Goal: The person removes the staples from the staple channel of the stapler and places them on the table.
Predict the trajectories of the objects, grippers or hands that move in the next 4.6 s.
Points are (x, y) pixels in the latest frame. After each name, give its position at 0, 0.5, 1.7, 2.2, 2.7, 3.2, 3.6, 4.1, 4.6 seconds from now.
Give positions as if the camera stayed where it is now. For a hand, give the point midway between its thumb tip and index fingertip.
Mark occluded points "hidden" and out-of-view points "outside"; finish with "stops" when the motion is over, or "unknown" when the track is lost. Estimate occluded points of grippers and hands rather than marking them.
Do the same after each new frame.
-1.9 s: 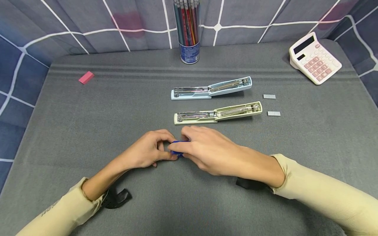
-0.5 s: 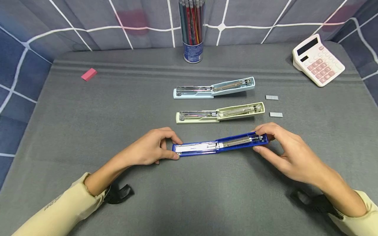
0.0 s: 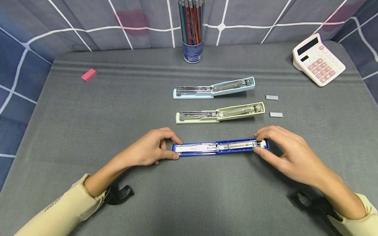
right hand: (253, 147) (246, 142) (189, 156) stops

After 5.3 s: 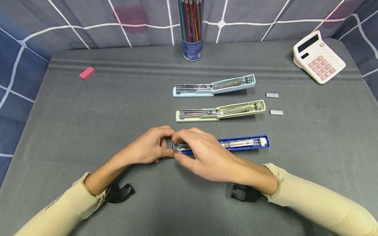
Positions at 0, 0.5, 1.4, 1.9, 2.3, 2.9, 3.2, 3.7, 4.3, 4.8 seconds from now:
silver staple strip: (183, 147) (181, 147) (185, 142) (187, 140) (194, 142) (218, 140) (243, 135) (289, 134) (289, 137) (289, 137)
right hand: (172, 150) (175, 149) (189, 145) (189, 144) (188, 146) (211, 146) (237, 140) (285, 137) stops

